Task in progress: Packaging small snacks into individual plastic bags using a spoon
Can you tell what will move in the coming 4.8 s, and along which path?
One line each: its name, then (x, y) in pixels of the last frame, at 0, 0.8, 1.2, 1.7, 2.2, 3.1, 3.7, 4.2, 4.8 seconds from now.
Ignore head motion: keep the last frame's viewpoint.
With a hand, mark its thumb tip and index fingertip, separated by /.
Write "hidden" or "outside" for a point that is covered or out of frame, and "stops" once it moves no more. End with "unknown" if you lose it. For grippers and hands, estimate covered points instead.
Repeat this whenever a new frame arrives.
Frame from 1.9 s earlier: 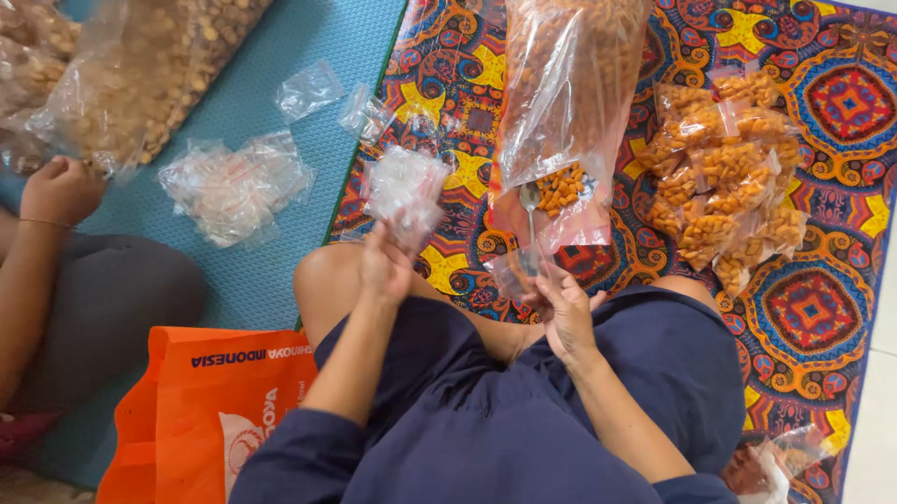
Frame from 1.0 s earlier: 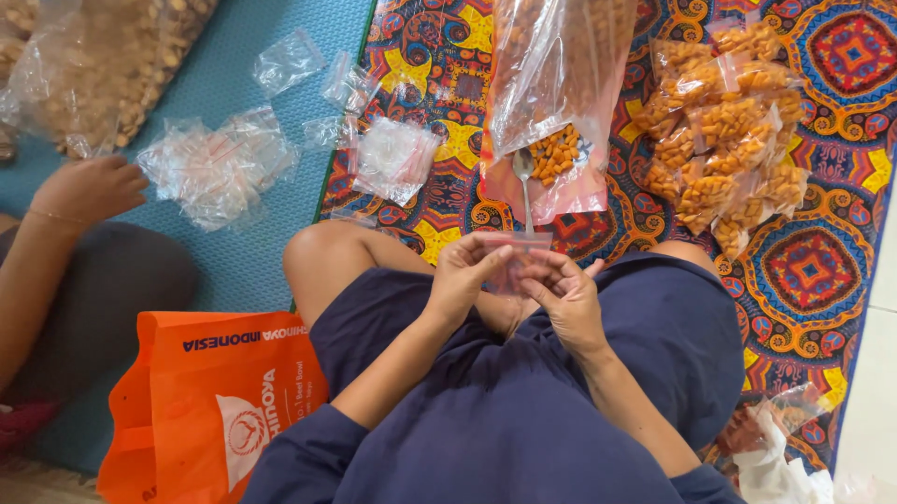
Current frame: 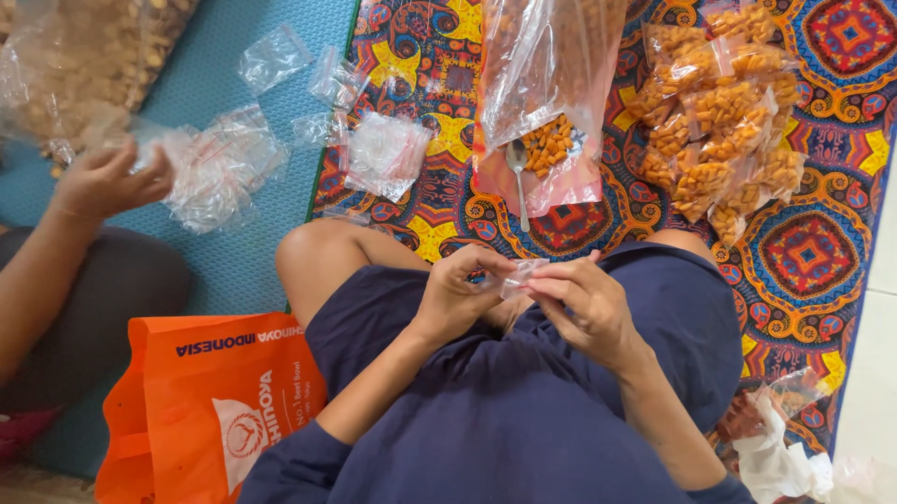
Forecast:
small clear zip bag: (519, 277) (487, 273) (431, 258) (398, 221) (399, 212) (405, 214) (437, 232) (477, 243) (475, 238)
metal spoon: (520, 181) (520, 181) (520, 181) (514, 179) (517, 127) (530, 160) (539, 182) (570, 191) (543, 203)
left hand: (513, 287)/(515, 267) (511, 290)/(510, 251) (463, 273)/(448, 234) (424, 227)/(406, 201) (428, 220)/(411, 193) (431, 223)/(415, 194) (467, 240)/(448, 211) (505, 259)/(489, 219) (501, 251)/(487, 213)
right hand: (530, 292)/(529, 283) (542, 250)/(534, 242) (526, 220)/(535, 204) (524, 220)/(533, 225) (532, 172)/(525, 175) (518, 152)/(518, 151) (559, 196)/(554, 193) (580, 200)/(583, 201) (566, 213)/(561, 205)

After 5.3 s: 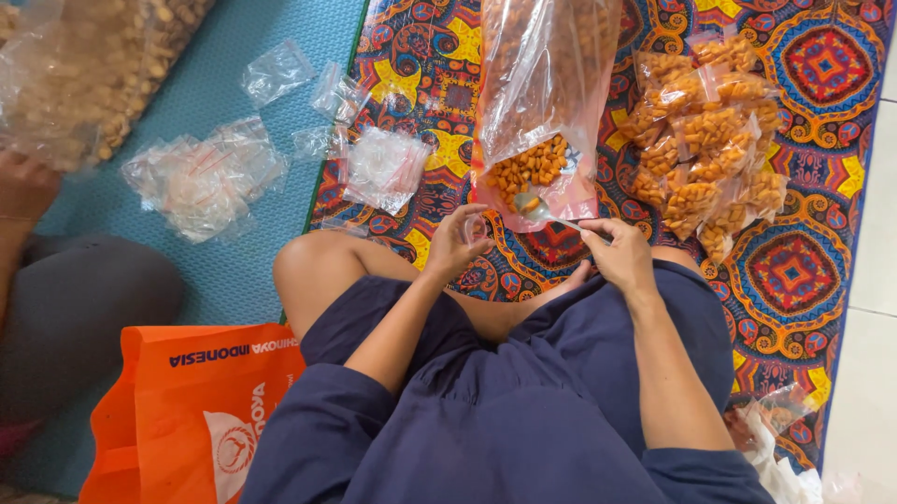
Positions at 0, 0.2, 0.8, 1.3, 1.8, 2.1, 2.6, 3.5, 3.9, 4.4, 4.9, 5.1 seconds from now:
small clear zip bag: (474, 230) (480, 230) (485, 236) (474, 236) (474, 235) (479, 227) (491, 224) (477, 233) stops
metal spoon: (549, 216) (537, 227) (518, 231) (545, 216) (541, 220) (556, 213) (527, 223) (548, 198) (541, 210) stops
right hand: (583, 235)/(579, 224) (574, 238)/(568, 228) (549, 233)/(537, 233) (569, 237)/(559, 229) (564, 238)/(555, 229) (586, 234)/(574, 221) (563, 235)/(547, 227) (582, 226)/(572, 213) (566, 231)/(558, 222) (554, 234)/(551, 224) stops

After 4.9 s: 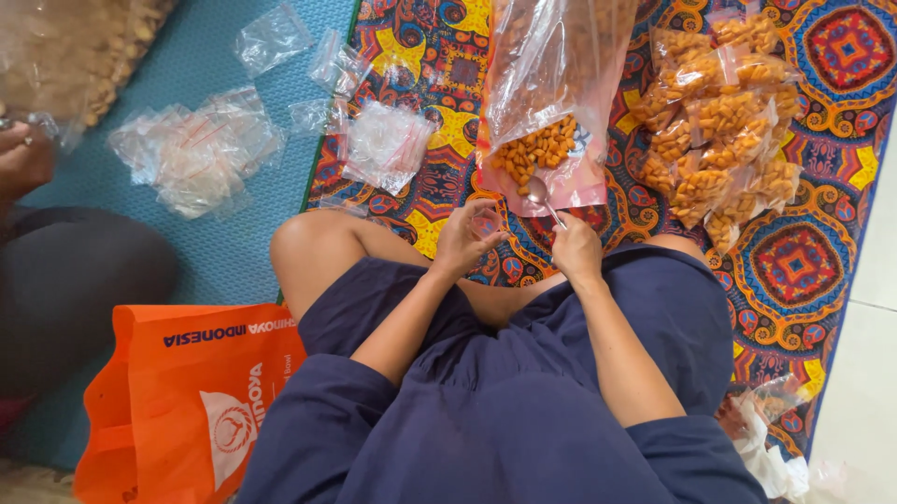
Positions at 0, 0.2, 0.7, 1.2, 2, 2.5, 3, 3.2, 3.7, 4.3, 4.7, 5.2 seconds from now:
metal spoon: (547, 204) (545, 203) (540, 209) (524, 223) (532, 197) (539, 207) (517, 211) (542, 188) (528, 193) (523, 216) (543, 187) (536, 194)
left hand: (510, 236)/(496, 203) (508, 237)/(493, 205) (504, 237)/(488, 202) (507, 230)/(488, 189) (495, 231)/(479, 204) (494, 228)/(481, 197) (497, 229)/(481, 194) (497, 231)/(483, 200) (496, 228)/(483, 204) (498, 227)/(485, 190) (494, 228)/(481, 190) (490, 225)/(480, 191)
right hand: (559, 226)/(557, 215) (555, 226)/(552, 213) (563, 234)/(556, 219) (555, 254)/(541, 235) (547, 219)/(540, 208) (563, 228)/(554, 213) (553, 248)/(540, 226) (563, 221)/(557, 200) (541, 213)/(533, 199) (556, 245)/(545, 226) (567, 220)/(559, 202) (550, 217)/(544, 204)

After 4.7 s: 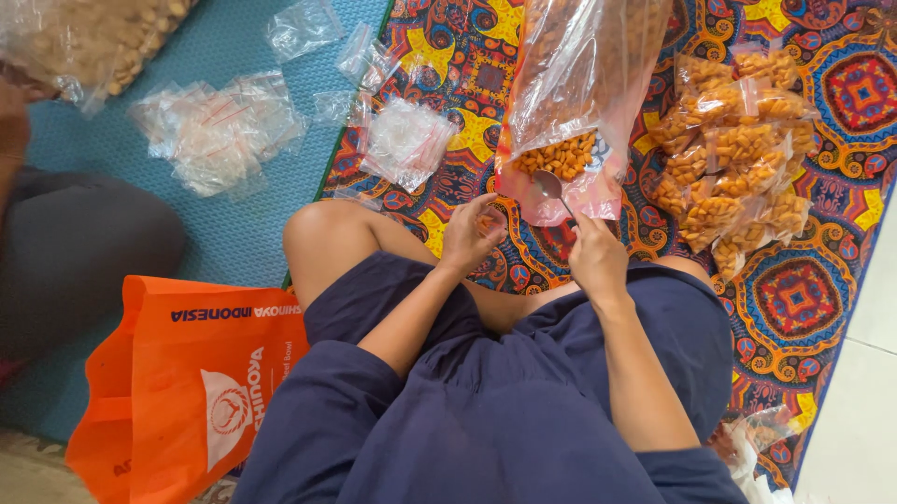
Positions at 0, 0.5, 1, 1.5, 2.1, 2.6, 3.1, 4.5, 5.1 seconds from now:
metal spoon: (559, 197) (549, 204) (551, 214) (530, 226) (545, 195) (552, 207) (541, 232) (543, 196) (526, 227)
right hand: (580, 232)/(573, 214) (561, 228)/(555, 215) (576, 240)/(568, 221) (564, 263)/(549, 239) (551, 219)/(548, 203) (569, 232)/(567, 218) (571, 264)/(558, 244) (566, 223)/(558, 209) (560, 265)/(544, 242)

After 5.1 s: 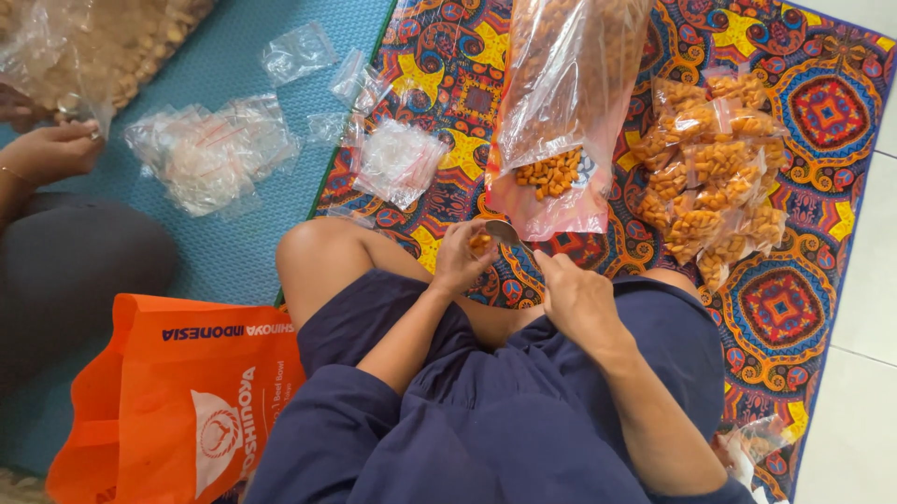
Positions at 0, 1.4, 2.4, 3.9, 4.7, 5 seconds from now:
small clear zip bag: (479, 242) (492, 233) (484, 233) (468, 228) (491, 226) (484, 227)
metal spoon: (517, 242) (549, 228) (545, 209) (525, 203) (549, 214) (559, 210)
left hand: (498, 256)/(487, 222) (511, 246)/(503, 212) (503, 237)/(496, 212) (482, 238)/(477, 210) (507, 240)/(499, 204) (500, 237)/(493, 204)
right hand: (552, 279)/(536, 257) (581, 255)/(565, 234) (560, 231)/(551, 219) (536, 228)/(535, 212) (583, 261)/(563, 224) (572, 243)/(569, 227)

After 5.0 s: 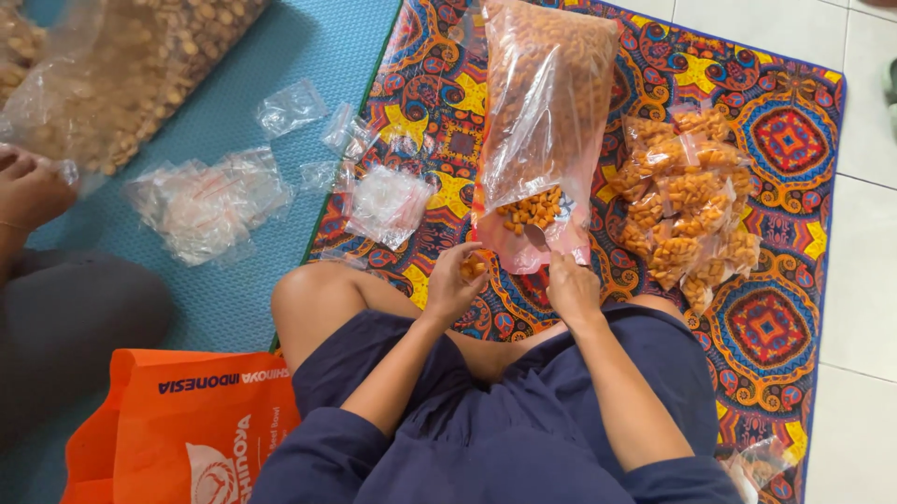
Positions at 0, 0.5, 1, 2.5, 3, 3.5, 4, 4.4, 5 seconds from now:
small clear zip bag: (474, 266) (470, 266) (487, 262) (541, 271) (551, 262) (548, 258) (538, 263) (537, 261) (544, 261)
metal spoon: (545, 245) (515, 248) (542, 259) (516, 296) stops
left hand: (490, 275)/(481, 244) (485, 276)/(477, 245) (504, 274)/(493, 239) (553, 302)/(564, 229) (549, 274)/(551, 233) (555, 268)/(558, 239) (546, 274)/(551, 251) (553, 273)/(556, 250) (550, 277)/(543, 248)
right hand: (560, 276)/(555, 261) (528, 271)/(526, 256) (566, 289)/(553, 265) (525, 292)/(530, 280) (532, 286)/(547, 266) (554, 269)/(554, 254) (554, 267)/(554, 261) (552, 267)/(556, 262) (546, 278)/(558, 259)

